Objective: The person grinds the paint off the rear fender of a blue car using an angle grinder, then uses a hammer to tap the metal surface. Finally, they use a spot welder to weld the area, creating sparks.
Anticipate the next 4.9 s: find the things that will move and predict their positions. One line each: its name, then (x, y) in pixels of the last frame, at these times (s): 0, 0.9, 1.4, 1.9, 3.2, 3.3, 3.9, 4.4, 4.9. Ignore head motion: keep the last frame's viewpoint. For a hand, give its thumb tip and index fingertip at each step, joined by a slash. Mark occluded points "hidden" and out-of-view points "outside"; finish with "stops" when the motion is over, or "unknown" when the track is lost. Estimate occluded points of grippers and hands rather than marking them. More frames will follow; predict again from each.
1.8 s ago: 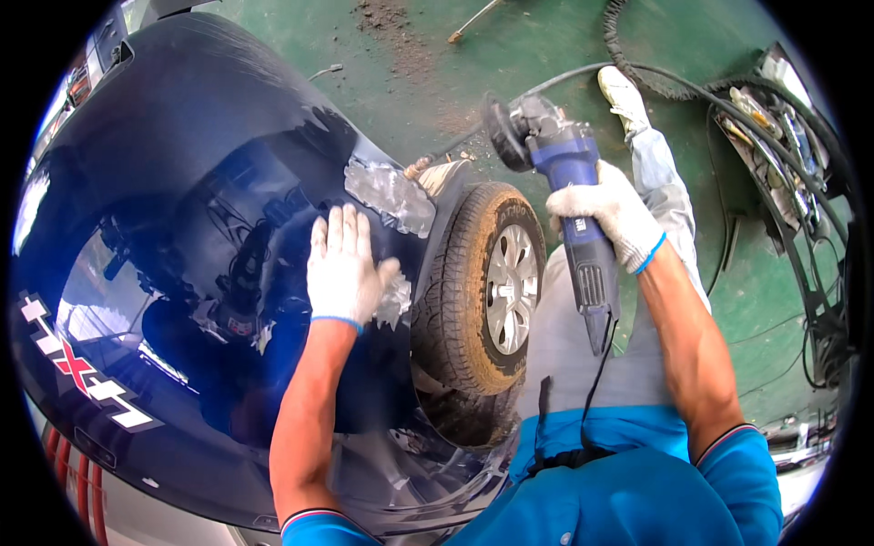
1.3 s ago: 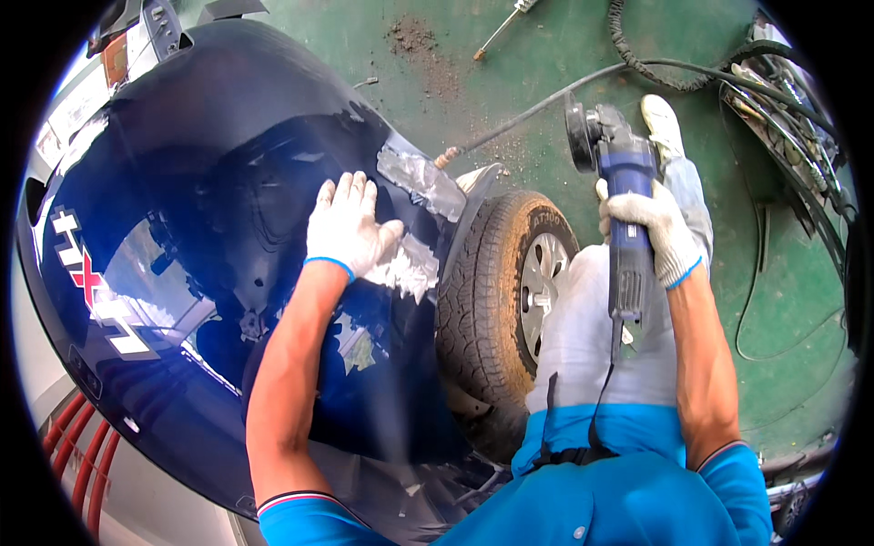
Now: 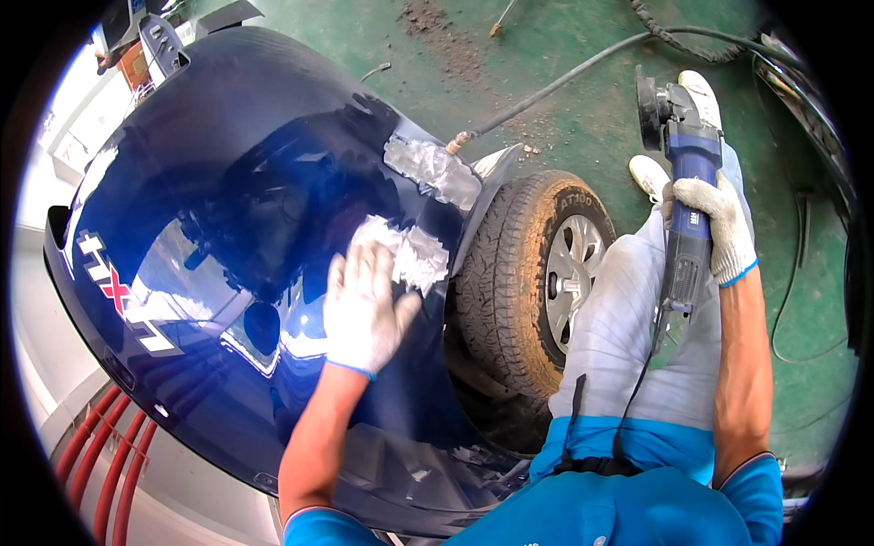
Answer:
blue angle grinder: (692, 177) (701, 197) (733, 203) (741, 198) (765, 234) (766, 235) (689, 283) (650, 255) (640, 254)
left hand: (410, 293)/(379, 242) (421, 244)/(377, 210) (419, 218)/(383, 192) (473, 247)/(433, 226) (740, 385)/(712, 338) (742, 363)/(706, 317) (709, 308)/(693, 310) (662, 268)/(648, 270) (656, 249)/(638, 244)
right hand: (678, 183)/(674, 173) (686, 207)/(680, 209) (730, 231)/(725, 216) (742, 222)/(725, 213) (750, 260)/(758, 234) (749, 272)/(758, 242) (750, 285)/(754, 267) (735, 317)/(736, 294) (823, 220)/(828, 222)

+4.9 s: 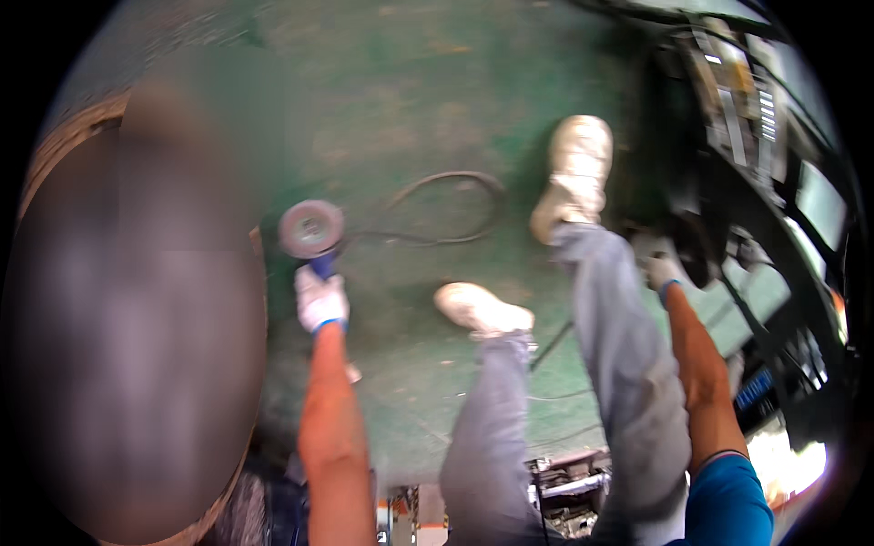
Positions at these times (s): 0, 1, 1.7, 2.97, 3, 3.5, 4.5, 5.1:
right hand: (655, 259)/(659, 263) (687, 243)/(687, 220) unknown

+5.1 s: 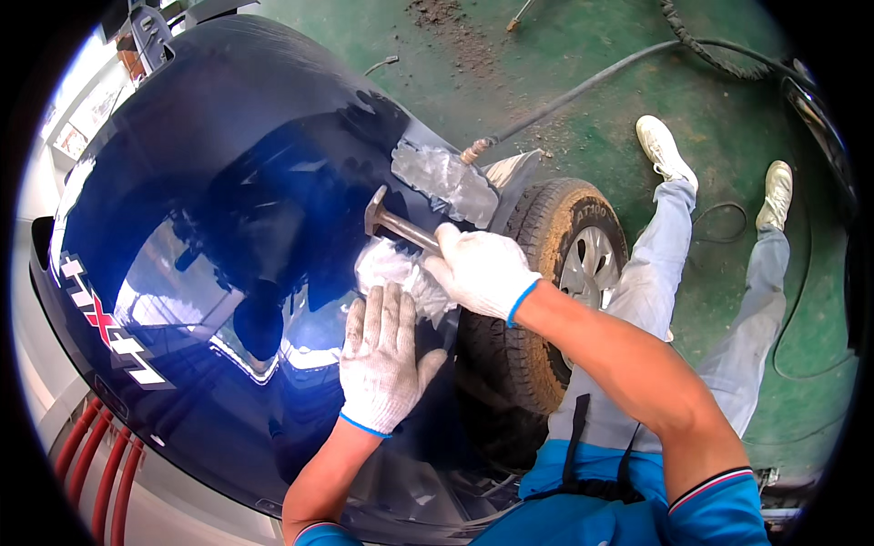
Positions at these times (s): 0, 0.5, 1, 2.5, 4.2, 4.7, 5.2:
metal body hammer: (440, 248) (451, 242) (530, 203) (737, 200) (552, 214) (506, 195) (617, 158)
left hand: (436, 355)/(405, 298) (407, 369)/(372, 312) (418, 285)/(389, 226) (418, 216)/(394, 168) (533, 262)/(493, 223) (588, 304)/(565, 278) (487, 223)/(448, 181)
right hand: (431, 259)/(453, 242) (455, 251)/(473, 239) (524, 223)/(541, 212) (720, 187)/(721, 198) (540, 219)/(555, 216) (490, 196)/(511, 189) (599, 164)/(611, 173)

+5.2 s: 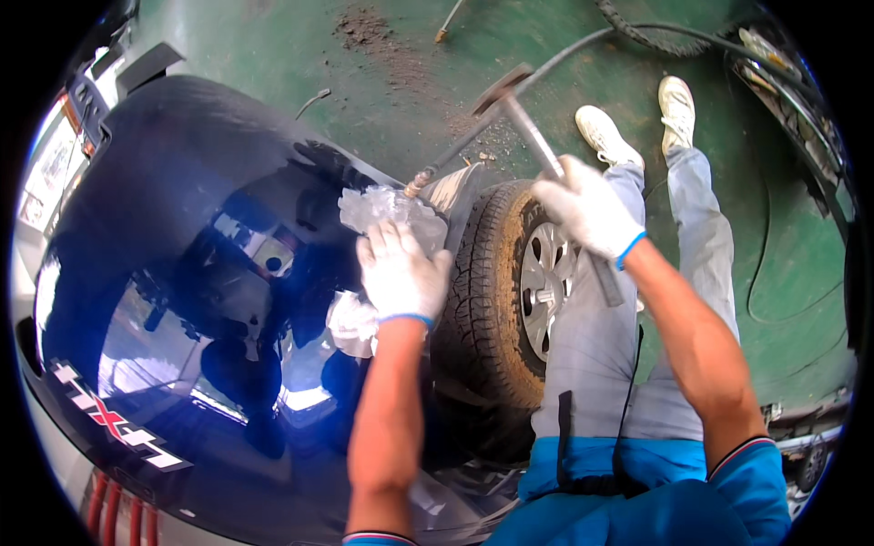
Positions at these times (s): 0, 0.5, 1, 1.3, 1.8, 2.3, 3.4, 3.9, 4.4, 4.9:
metal body hammer: (557, 175) (701, 184) (717, 186) (709, 185) (710, 197) (744, 194) hidden hidden hidden hidden
spot welder gun with chrome slide hammer: (455, 11) (455, 11) (455, 11) (455, 11) (455, 11) (455, 11) outside outside outside outside
left hand: (440, 252)/(396, 217) (408, 283)/(381, 230) (421, 269)/(392, 221) (435, 259)/(398, 215) (426, 249)/(386, 218) (377, 338)/(337, 314) (628, 91)/(596, 64) (417, 280)/(359, 261) (429, 258)/(374, 241) (480, 118)/(420, 142)
right hand: (540, 186)/(553, 188) (686, 176)/(682, 184) (703, 182)/(701, 188) (696, 180)/(694, 185) (695, 195)/(697, 200) (739, 227)/(736, 227) unknown

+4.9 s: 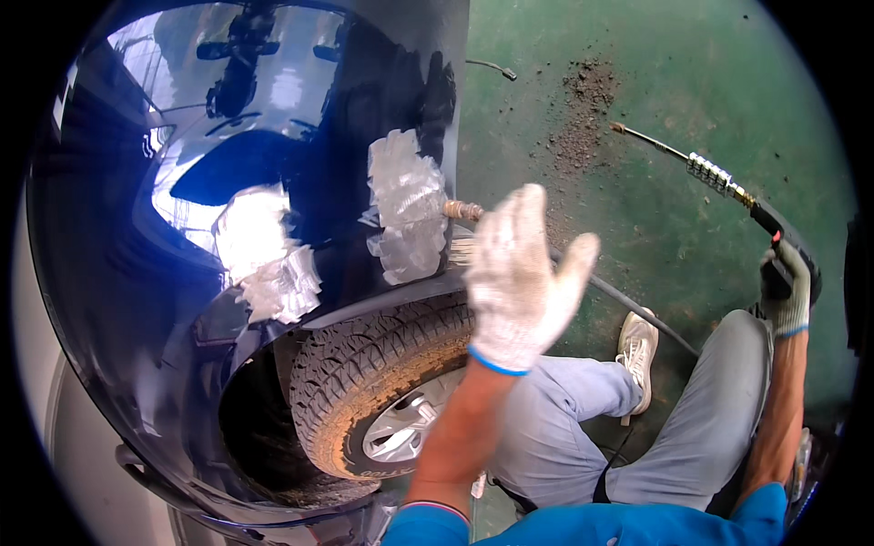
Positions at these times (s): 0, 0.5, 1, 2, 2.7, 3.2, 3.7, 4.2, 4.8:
spot welder gun with chrome slide hammer: (696, 164) (680, 224) (635, 224) (632, 223) (635, 203) (631, 191) (629, 193) (633, 188) (650, 197)
left hand: (589, 241)/(519, 188) (522, 134)/(578, 86) (504, 150)/(536, 140) (504, 155)/(533, 142) (511, 139)/(545, 131) (586, 136)/(612, 135) (618, 137)/(658, 142) (359, 169)/(402, 198) (403, 132)/(432, 135)
right hand: (784, 244)/(780, 238) (833, 358)/(804, 340) (802, 357)/(789, 336) (806, 344)/(790, 323) (821, 317)/(802, 293) (823, 316)/(804, 282) (826, 306)/(803, 281) (829, 334)/(813, 295) (812, 351)/(800, 324)

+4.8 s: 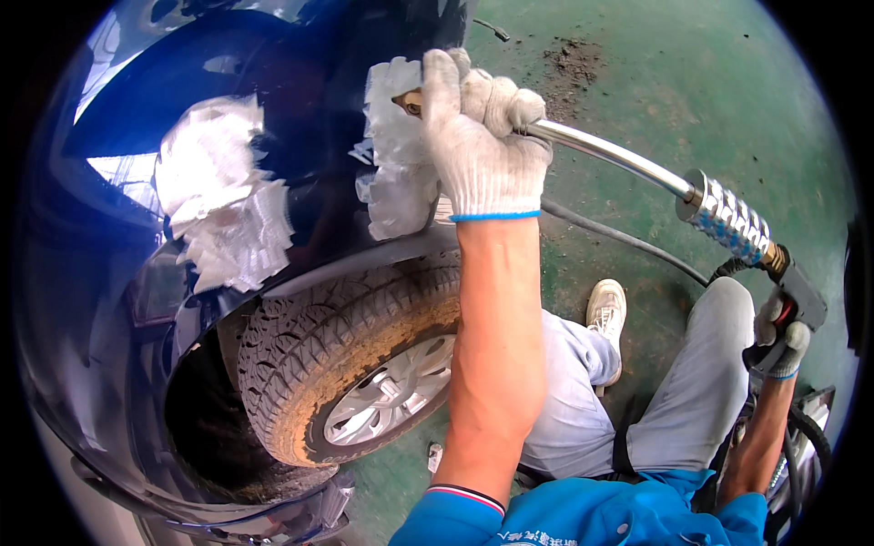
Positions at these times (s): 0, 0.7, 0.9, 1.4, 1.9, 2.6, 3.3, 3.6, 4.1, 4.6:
spot welder gun with chrome slide hammer: (653, 172) (633, 167) (631, 166) (637, 167) (628, 152) (629, 164) (629, 203) (627, 200) (625, 199) (614, 196)
left hand: (419, 55)/(458, 62) (404, 74)/(431, 80) (400, 74)/(429, 82) (435, 77)/(467, 87) (590, 82)/(619, 119) (343, 104)/(393, 128) (416, 114)/(447, 131) (412, 114)/(439, 133) (407, 118)/(432, 140) (655, 147)/(657, 157)
right hand: (789, 332)/(776, 308) (788, 310)/(772, 293) (788, 307)/(774, 291) (787, 309)/(766, 278) (796, 307)/(772, 274) (793, 316)/(778, 286) (774, 335)/(759, 317) (773, 332)/(759, 314) (778, 328)/(762, 312) (778, 317)/(758, 282)

